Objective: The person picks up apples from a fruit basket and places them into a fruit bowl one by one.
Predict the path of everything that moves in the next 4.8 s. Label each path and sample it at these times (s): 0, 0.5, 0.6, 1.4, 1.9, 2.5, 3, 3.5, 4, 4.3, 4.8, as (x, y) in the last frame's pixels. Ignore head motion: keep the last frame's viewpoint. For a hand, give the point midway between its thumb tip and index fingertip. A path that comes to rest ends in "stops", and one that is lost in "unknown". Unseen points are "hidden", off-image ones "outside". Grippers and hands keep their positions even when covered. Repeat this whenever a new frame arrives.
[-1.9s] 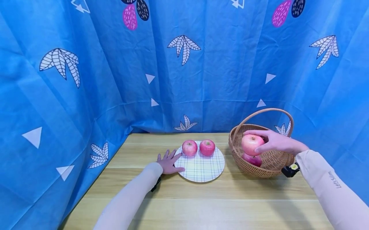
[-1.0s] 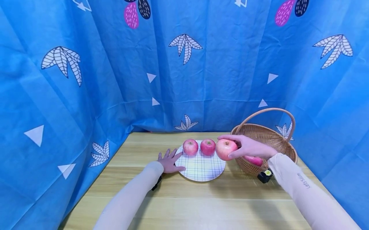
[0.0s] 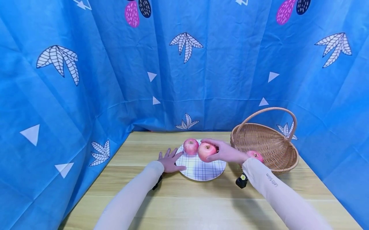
pale pink apple: (207, 152) (202, 154) (201, 154) (195, 157) (194, 160) stops
right hand: (200, 151) (196, 153) (195, 153) (189, 155) (187, 158) (188, 158) (190, 157) (198, 155) (205, 151) (212, 149) (226, 148)

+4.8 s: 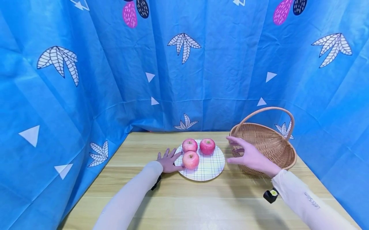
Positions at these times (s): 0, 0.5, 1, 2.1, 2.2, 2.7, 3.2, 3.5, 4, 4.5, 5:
right hand: (225, 149) (240, 144) (248, 143) (253, 149) (253, 150) (254, 152) (254, 155) (253, 155) (253, 154) (250, 154) (247, 153)

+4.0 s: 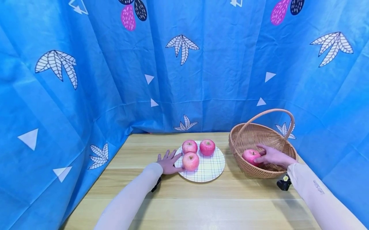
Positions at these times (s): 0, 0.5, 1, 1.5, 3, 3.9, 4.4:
deep pink apple: (251, 158) (250, 157) (249, 155) (250, 156) (252, 148) (254, 145) (250, 147)
right hand: (253, 154) (250, 154) (247, 153) (245, 154) (250, 144) (252, 141) (246, 143)

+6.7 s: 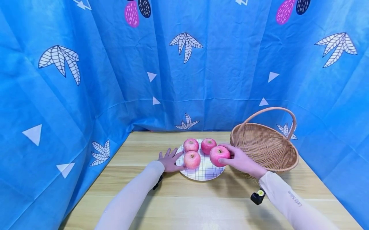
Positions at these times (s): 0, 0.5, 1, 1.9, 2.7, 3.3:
deep pink apple: (220, 156) (218, 158) (216, 159) (213, 160) (211, 159) (210, 159)
right hand: (217, 152) (215, 154) (213, 155) (210, 156) stops

